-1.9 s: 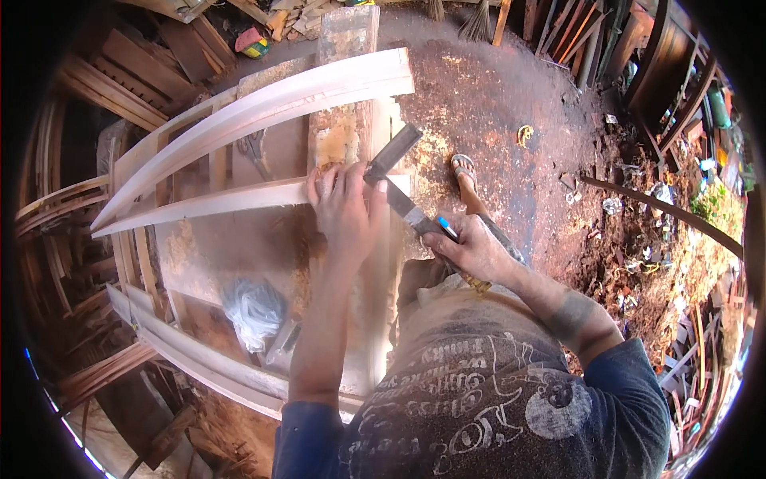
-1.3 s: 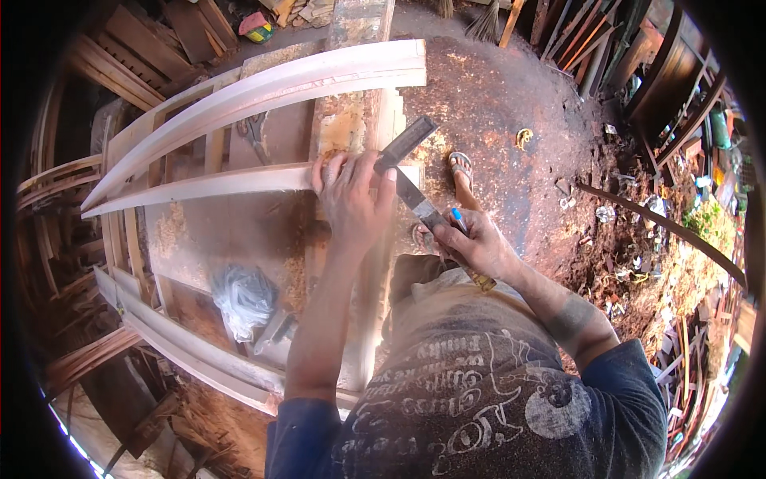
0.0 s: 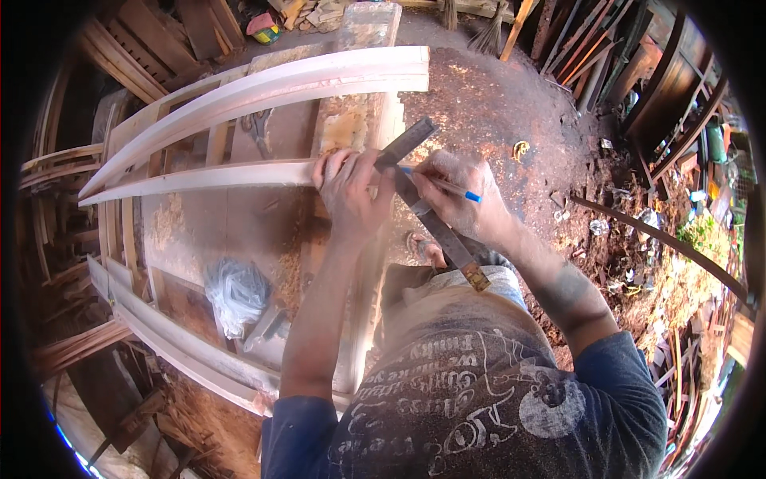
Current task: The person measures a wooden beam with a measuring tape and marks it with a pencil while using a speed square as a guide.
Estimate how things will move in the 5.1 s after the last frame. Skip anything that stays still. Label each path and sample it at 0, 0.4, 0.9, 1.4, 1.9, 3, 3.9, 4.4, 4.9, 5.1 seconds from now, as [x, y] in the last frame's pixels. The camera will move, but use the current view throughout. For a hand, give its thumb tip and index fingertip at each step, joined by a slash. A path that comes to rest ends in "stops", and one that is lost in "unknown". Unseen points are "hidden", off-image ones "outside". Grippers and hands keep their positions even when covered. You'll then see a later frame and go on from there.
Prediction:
metal try square: [420, 207] [420, 206] [420, 207] [420, 208] [410, 203] [413, 138] [411, 147] stops
pen with blue ends: [443, 184] [450, 193] [441, 183] [451, 197] [478, 251] [457, 140] [425, 184] [424, 193] [435, 192] [435, 193]
long pale wooden beam: [239, 175] [239, 175] [239, 175] [239, 175] [239, 175] [229, 153] stops
left hand: [390, 170]/[375, 152] [390, 171]/[375, 152] [390, 170]/[376, 151] [388, 170]/[376, 153] [385, 193]/[363, 159] [407, 143]/[401, 119] stops
right hand: [421, 180]/[424, 176] [429, 188]/[432, 186] [418, 177]/[422, 173] [433, 194]/[437, 187] [458, 266]/[459, 242] [430, 130]/[431, 129] [412, 196]/[411, 167] [416, 203]/[414, 181] [425, 190]/[421, 178] [423, 201]/[418, 181]

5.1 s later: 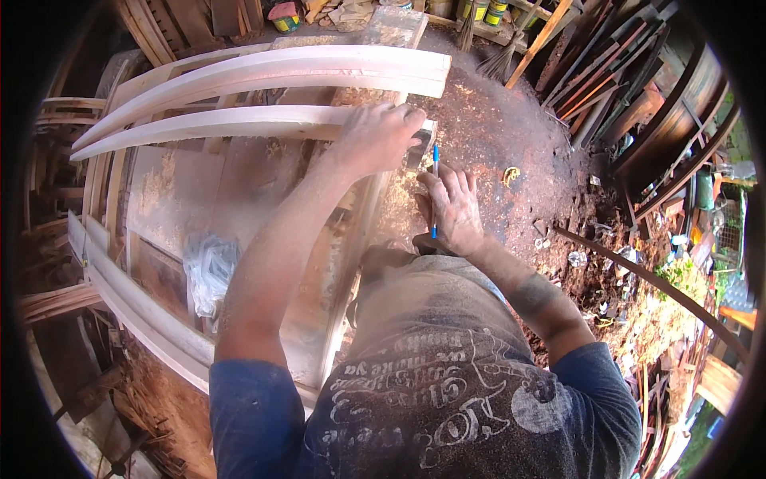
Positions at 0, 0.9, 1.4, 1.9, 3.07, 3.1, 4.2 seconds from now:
metal try square: [418, 147] [418, 147] [419, 144] [435, 58] [442, 59] stops
pen with blue ends: [434, 192] [422, 196] [521, 153] [493, 113] [436, 101] [436, 101] [512, 126]
long pale wooden beam: [242, 121] [242, 120] [235, 121] [253, 101] stops
long pale wooden beam: [242, 74] [242, 74] [242, 74] [242, 74] [277, 71] stops
left hand: [418, 142]/[415, 120] [415, 144]/[415, 122] [409, 140]/[415, 126] [392, 85]/[394, 85] [392, 77]/[425, 66] [392, 77]/[425, 66] [395, 86]/[424, 69]
right hand: [422, 199]/[421, 177] [415, 203]/[416, 186] [514, 136]/[501, 126] [478, 117]/[471, 131] [425, 103]/[429, 125] [425, 102]/[428, 125] [490, 128]/[484, 137]

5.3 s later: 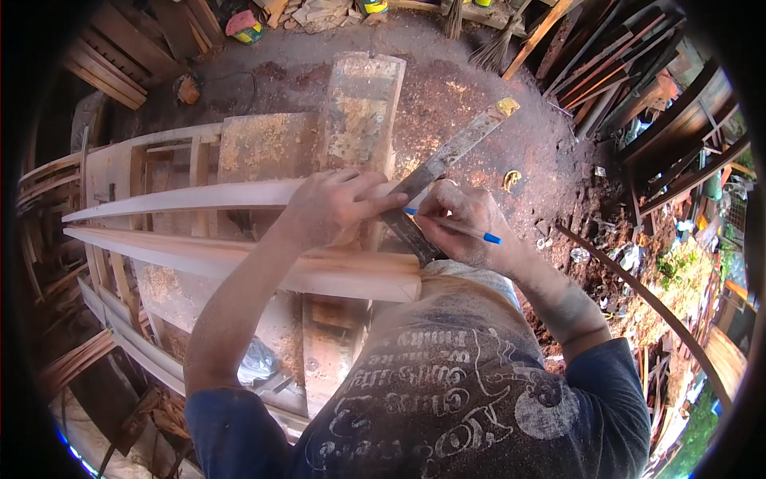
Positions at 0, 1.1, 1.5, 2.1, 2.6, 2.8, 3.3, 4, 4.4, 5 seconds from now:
metal try square: [426, 175] [399, 146] [422, 238] [424, 240] [416, 248] [413, 254] stops
pen with blue ends: [452, 225] [452, 159] [453, 229] [490, 186] [476, 193] [455, 195] [435, 201] stops
long pale wooden beam: [231, 195] [228, 192] [226, 224] [232, 226] [237, 229] [240, 230] stops
left hand: [363, 205]/[408, 196] [385, 209]/[395, 170] [364, 264]/[401, 238] [382, 260]/[412, 247] [377, 267]/[409, 242] [368, 270]/[406, 243] stops
right hand: [424, 222]/[430, 215] [430, 156]/[425, 152] [444, 227]/[418, 225] [469, 173]/[456, 173] [447, 194]/[428, 198] [433, 205]/[419, 219] [419, 222]/[421, 232] stops

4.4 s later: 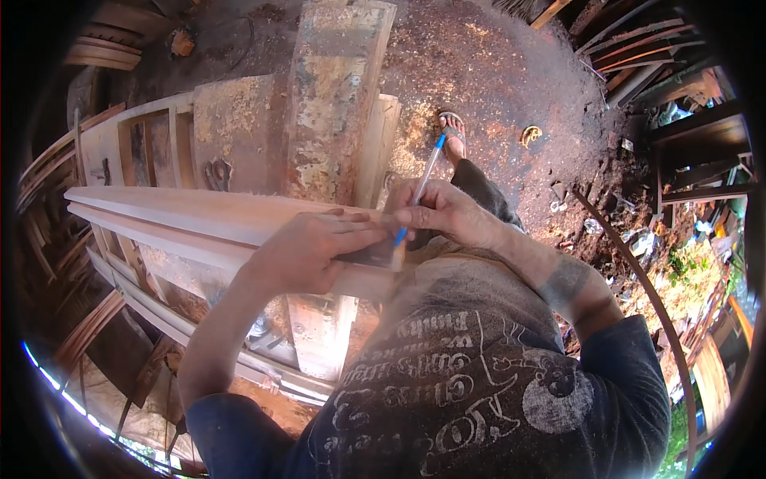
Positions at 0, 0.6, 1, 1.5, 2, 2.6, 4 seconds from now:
metal try square: [389, 251] [390, 251] [390, 249] [390, 246] [388, 249] [388, 249] [394, 332]
pen with blue ends: [420, 189] [422, 187] [422, 181] [424, 170] [420, 179] [422, 206] [491, 251]
long pale wooden beam: [215, 216] [214, 217] [211, 215] [214, 213] [215, 214] [215, 214] [162, 305]
left hand: [337, 258]/[382, 234] [342, 257]/[385, 230] [367, 272]/[379, 230] [362, 269]/[379, 231] [361, 270]/[377, 231] [361, 270]/[375, 231] [365, 380]/[345, 354]
right hand: [398, 214]/[399, 222] [399, 212]/[399, 220] [401, 211]/[398, 212] [401, 187]/[403, 190] [396, 202]/[396, 206] [399, 216]/[403, 209] [470, 299]/[453, 285]

